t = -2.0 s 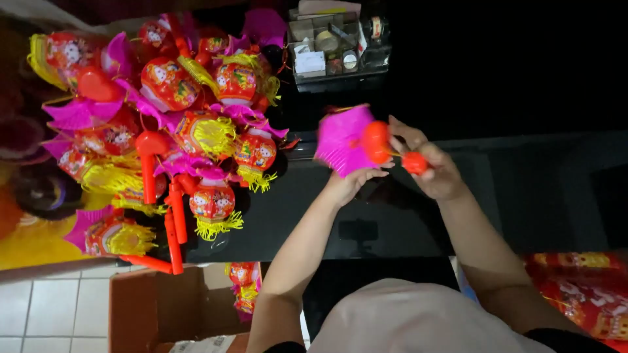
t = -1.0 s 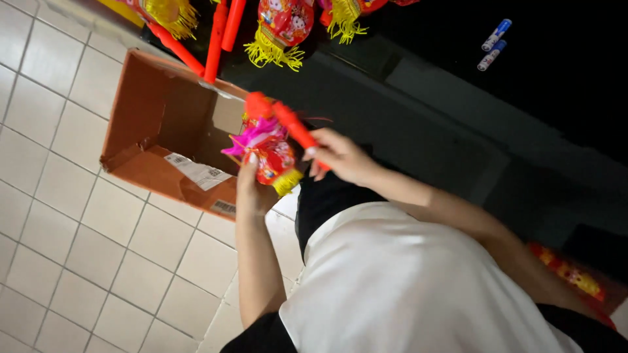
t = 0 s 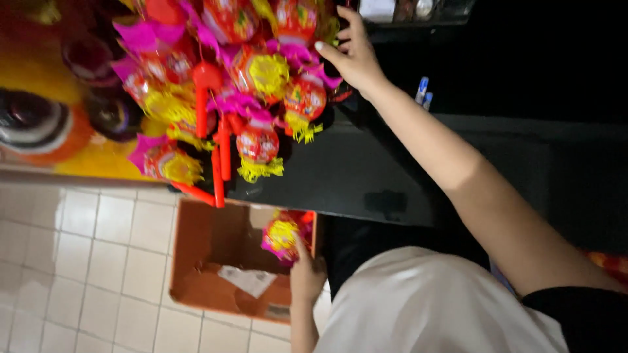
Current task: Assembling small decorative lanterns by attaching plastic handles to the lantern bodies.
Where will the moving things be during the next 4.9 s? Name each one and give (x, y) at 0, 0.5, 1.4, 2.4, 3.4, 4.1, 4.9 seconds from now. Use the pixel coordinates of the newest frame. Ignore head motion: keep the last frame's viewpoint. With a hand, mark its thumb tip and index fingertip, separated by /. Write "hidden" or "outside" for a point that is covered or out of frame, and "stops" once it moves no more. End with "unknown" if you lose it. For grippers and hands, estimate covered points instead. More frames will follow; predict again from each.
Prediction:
red lantern with pink canopy and heart: (297, 18) (298, 25) (300, 10) outside (446, 132) (423, 167) (390, 139)
red plastic handle tube: hidden hidden hidden (380, 66) (407, 185) (472, 184) (445, 124)
left hand: (319, 260)/(293, 232) (338, 259)/(315, 241) (377, 142)/(368, 125) (395, 114)/(365, 94) (392, 139)/(396, 118) (370, 187)/(364, 152) (372, 160)/(382, 130)
right hand: (319, 45)/(337, 11) (280, 24)/outside (281, 39)/outside outside (450, 200)/(477, 159) (448, 189)/(457, 166) (441, 136)/(445, 116)

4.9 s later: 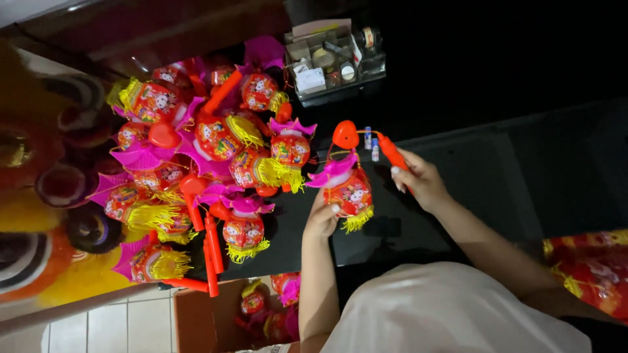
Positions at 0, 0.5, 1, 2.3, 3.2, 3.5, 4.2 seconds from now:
red plastic handle tube: (395, 159) (390, 167) (391, 164) (391, 166) (390, 168) stops
left hand: (340, 207)/(343, 176) (355, 205)/(349, 171) (355, 198)/(345, 169) stops
right hand: (395, 170)/(394, 151) (388, 168)/(385, 156) (388, 167)/(391, 151) (392, 164)/(384, 164) (390, 164)/(384, 168) stops

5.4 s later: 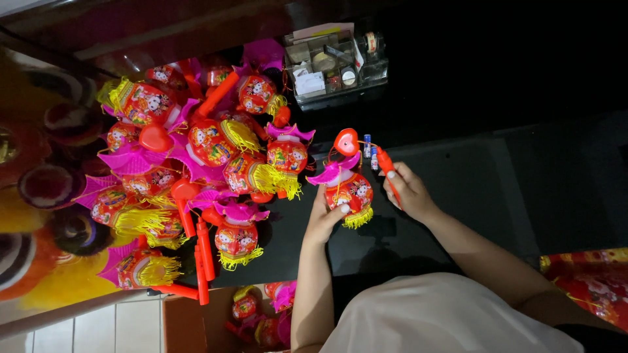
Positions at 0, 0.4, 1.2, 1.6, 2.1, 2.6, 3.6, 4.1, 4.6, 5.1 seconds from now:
red lantern with pink canopy and heart: (347, 192) (348, 192) (349, 192) (350, 191) (354, 194) (357, 206) (393, 267) (400, 237) (382, 218) (341, 208)
red plastic handle tube: (391, 178) (390, 177) (390, 179) (390, 180) (389, 177) (391, 198) (403, 203) (410, 197) (411, 199) (405, 176)
left hand: (350, 208)/(339, 174) (350, 208)/(339, 174) (351, 209)/(341, 175) (344, 206)/(338, 174) (342, 206)/(335, 172) (341, 210)/(337, 177) (368, 247)/(379, 271) (353, 230)/(345, 193) (342, 200)/(360, 193) (346, 204)/(308, 192)
right hand: (391, 173)/(382, 175) (390, 173)/(382, 174) (390, 174)/(381, 176) (388, 174)/(378, 173) (391, 174)/(379, 175) (387, 182)/(380, 183) (414, 233)/(405, 235) (406, 202)/(390, 195) (408, 180)/(397, 174) (400, 170)/(391, 162)

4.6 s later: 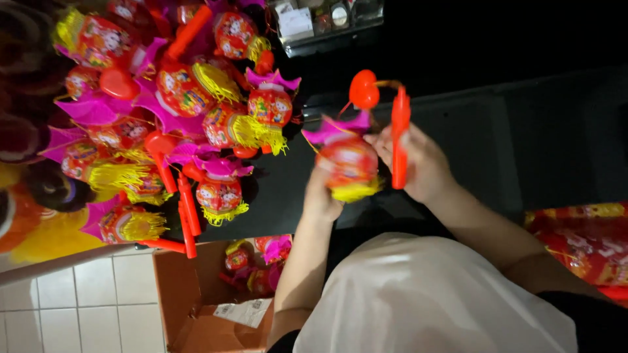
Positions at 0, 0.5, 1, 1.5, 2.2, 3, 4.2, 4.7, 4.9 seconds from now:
red lantern with pink canopy and heart: (347, 160) (313, 153) (279, 165) stops
red plastic handle tube: (399, 152) (395, 129) (390, 139) (383, 136) (370, 130) (371, 121) (344, 128) (337, 133) (339, 130)
left hand: (326, 153)/(346, 146) (331, 158)/(292, 145) (390, 163)/(372, 139) (355, 123)/(360, 110) (331, 119)/(334, 107) (329, 117)/(330, 106) (338, 121)/(327, 123) (339, 118)/(328, 126) (342, 118)/(329, 124)
right hand: (397, 131)/(387, 125) (391, 121)/(382, 112) (381, 144)/(379, 118) (381, 128)/(376, 143) (385, 126)/(380, 142) (378, 132)/(379, 111) (362, 128)/(365, 108) (353, 115)/(346, 86) (352, 116)/(350, 99)

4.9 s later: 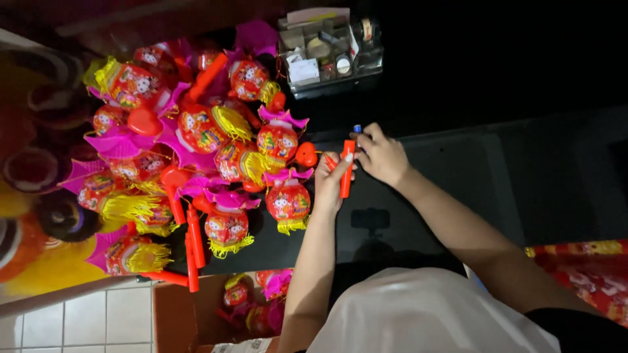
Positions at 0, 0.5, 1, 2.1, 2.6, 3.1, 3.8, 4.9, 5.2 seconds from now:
red plastic handle tube: (346, 169) (347, 169) (357, 172) (356, 171) (351, 169) (353, 169) (354, 169) (349, 160) (366, 155)
blue and white battery: (357, 130) (357, 130) (357, 130) (357, 130) (357, 130) (376, 147) (373, 132) (341, 143) hidden
left hand: (349, 158)/(337, 163) (351, 156)/(339, 161) (362, 165)/(345, 167) (363, 163)/(344, 168) (355, 160)/(341, 165) (357, 160)/(343, 165) (359, 161)/(343, 166) (346, 157)/(332, 167) (335, 146)/(334, 149)
right hand: (357, 155)/(356, 140) (364, 140)/(358, 126) (370, 132)/(368, 127) (368, 139)/(367, 134) (365, 177)/(369, 158) (364, 154)/(362, 138) (377, 131)/(375, 121) (353, 175)/(349, 145) (369, 164)/(362, 148)

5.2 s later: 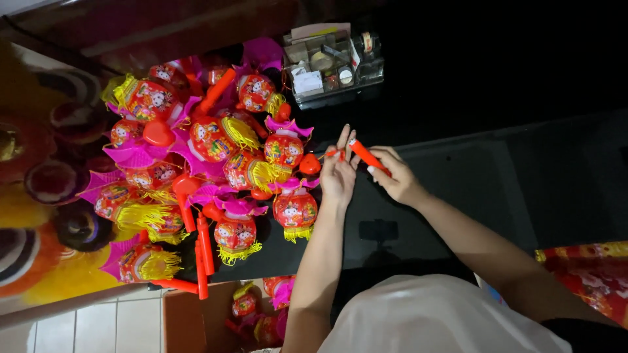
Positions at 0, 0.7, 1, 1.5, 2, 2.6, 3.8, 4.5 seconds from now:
red plastic handle tube: (370, 160) (369, 158) (378, 161) (388, 167) (382, 161) (372, 160) (388, 170) (380, 163)
left hand: (339, 151)/(338, 154) (348, 145)/(347, 132) (350, 150)/(346, 135) (361, 160)/(357, 142) (357, 151)/(357, 141) (353, 150)/(353, 140) (366, 157)/(365, 141) (365, 158)/(364, 144)
right hand: (373, 169)/(366, 154) (373, 164)/(368, 151) (376, 160)/(369, 148) (386, 160)/(381, 166) (374, 173)/(375, 156) (376, 165)/(373, 156) (384, 157)/(372, 155) (375, 172)/(375, 162)

